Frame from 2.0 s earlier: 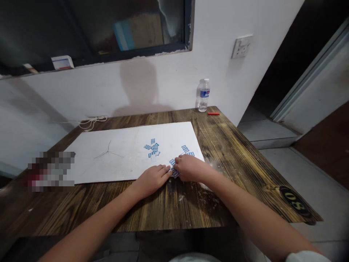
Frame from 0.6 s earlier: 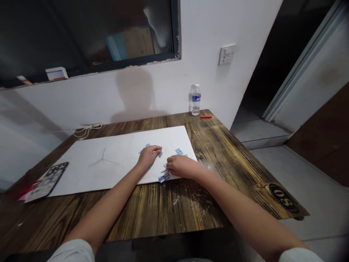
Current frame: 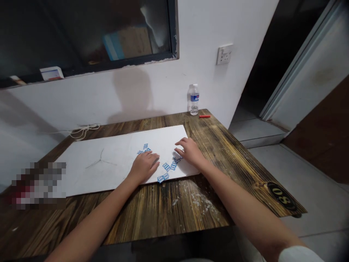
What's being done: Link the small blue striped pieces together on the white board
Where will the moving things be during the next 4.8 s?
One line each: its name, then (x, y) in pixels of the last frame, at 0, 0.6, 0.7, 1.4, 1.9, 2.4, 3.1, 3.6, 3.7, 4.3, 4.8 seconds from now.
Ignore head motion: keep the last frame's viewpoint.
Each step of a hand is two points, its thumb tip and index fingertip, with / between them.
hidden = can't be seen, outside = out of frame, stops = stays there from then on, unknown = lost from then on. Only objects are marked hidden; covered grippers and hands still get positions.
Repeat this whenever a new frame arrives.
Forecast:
pile of small blue striped pieces: (168, 167) (166, 171) (166, 170) (165, 169) (162, 164) (162, 167) (167, 164) (166, 164) (164, 165) (166, 164) (163, 165)
left hand: (159, 163)/(161, 158) (162, 173)/(166, 162) (164, 181)/(168, 169) (159, 164)/(162, 162) (151, 148)/(152, 145) (160, 173)/(161, 158) (171, 155)/(173, 151) (166, 146)/(168, 147) (159, 144)/(161, 145) (160, 188)/(168, 172) (162, 165)/(164, 153)
right hand: (176, 149)/(176, 145) (175, 172)/(171, 166) (174, 171)/(171, 166) (178, 179)/(178, 174) (172, 158)/(173, 156) (171, 176)/(166, 158) (180, 151)/(175, 145) (180, 148)/(175, 144) (179, 148)/(174, 146) (174, 165)/(167, 159) (173, 179)/(163, 170)

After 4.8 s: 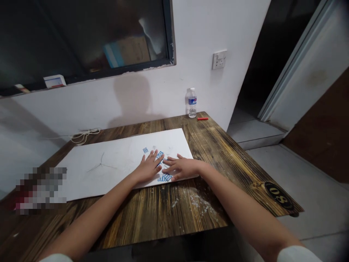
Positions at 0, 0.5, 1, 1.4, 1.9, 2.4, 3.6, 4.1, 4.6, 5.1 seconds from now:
pile of small blue striped pieces: (162, 167) (166, 163) (162, 164) (166, 167) (162, 168) (168, 160) (167, 165) (168, 160) (169, 163) (170, 160)
left hand: (162, 167)/(164, 156) (163, 188)/(168, 170) (152, 152)/(150, 145) (167, 156)/(173, 153) (154, 190)/(162, 180) (161, 163)/(165, 157) (163, 181)/(167, 166) (168, 184)/(175, 168) (167, 176)/(169, 161) (172, 169)/(173, 158)
right hand: (172, 181)/(163, 172) (173, 164)/(167, 155) (172, 172)/(165, 155) unknown

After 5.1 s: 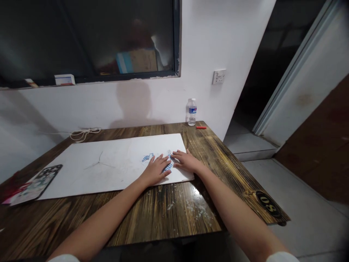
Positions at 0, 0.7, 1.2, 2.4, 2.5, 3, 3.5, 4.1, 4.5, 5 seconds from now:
pile of small blue striped pieces: (169, 164) (168, 166) (166, 171) stops
left hand: (171, 172)/(172, 162) (168, 167)/(170, 164) (168, 161)/(171, 161) (165, 155)/(165, 157) (164, 155)/(164, 157) (164, 154)/(164, 157) (164, 154)/(164, 157) (168, 157)/(168, 159) stops
right hand: (174, 166)/(170, 157) (172, 165)/(171, 163) (172, 167)/(172, 161) (173, 161)/(173, 154) (172, 163)/(173, 157) (172, 164)/(173, 160) (172, 164)/(170, 163) (169, 158)/(173, 152) stops

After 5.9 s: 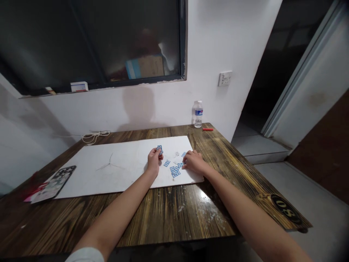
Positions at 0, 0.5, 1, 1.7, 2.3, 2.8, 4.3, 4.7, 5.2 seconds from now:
linked bunch of blue striped pieces: (160, 149) (162, 150) (163, 150) (163, 150) (163, 150) (163, 151) (175, 156) (177, 159) (171, 155)
left hand: (162, 149)/(160, 151) (164, 150)/(162, 151) (165, 150)/(163, 151) (166, 150)/(163, 151) (165, 150)/(163, 151) (166, 150)/(164, 152) (175, 158)/(173, 159) (177, 163)/(176, 162) (173, 155)/(171, 156)
right hand: (182, 166)/(184, 163) (183, 167)/(184, 163) (183, 167)/(184, 166) (183, 166)/(183, 168) (182, 170)/(181, 166) (183, 171)/(185, 167) (178, 157)/(181, 158) (178, 161)/(181, 162) (176, 171)/(176, 165)

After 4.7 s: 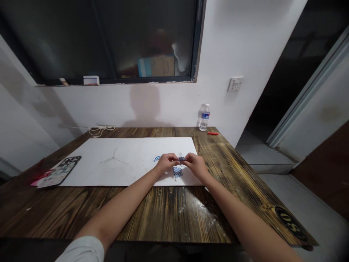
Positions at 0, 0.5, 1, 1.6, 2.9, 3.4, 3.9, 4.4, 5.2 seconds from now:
linked bunch of blue striped pieces: (181, 159) (176, 155) (174, 153) (174, 153) (176, 155) (179, 157) (175, 154) stops
left hand: (181, 163)/(180, 162) (177, 155)/(176, 156) (176, 153)/(174, 154) (176, 153)/(174, 154) (178, 155)/(175, 156) (179, 159)/(177, 160) (176, 153)/(173, 154) stops
right hand: (182, 161)/(185, 163) (179, 171)/(179, 165) (178, 175)/(179, 170) (178, 175)/(179, 169) (182, 158)/(185, 159) (181, 160)/(183, 164) (179, 177)/(178, 171) (179, 179)/(179, 173) (179, 173)/(178, 170)

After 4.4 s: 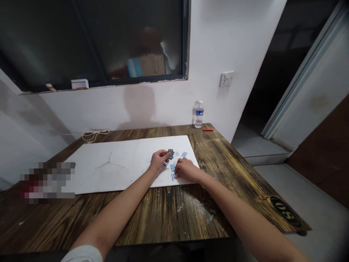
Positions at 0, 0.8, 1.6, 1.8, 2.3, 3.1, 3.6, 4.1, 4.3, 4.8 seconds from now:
small blue striped piece: (184, 155) (184, 155) (184, 155) (184, 155) (184, 155) (188, 160) (191, 162) stops
left hand: (172, 153)/(169, 155) (172, 154)/(169, 155) (175, 158)/(172, 160) stops
right hand: (176, 178)/(176, 173) (175, 173)/(174, 170) (176, 159)/(179, 163) (176, 160)/(181, 165) (184, 155)/(183, 153) (190, 160)/(187, 161) (191, 165)/(187, 164) (193, 164)/(189, 163) (193, 165)/(190, 164) (195, 167)/(190, 163)

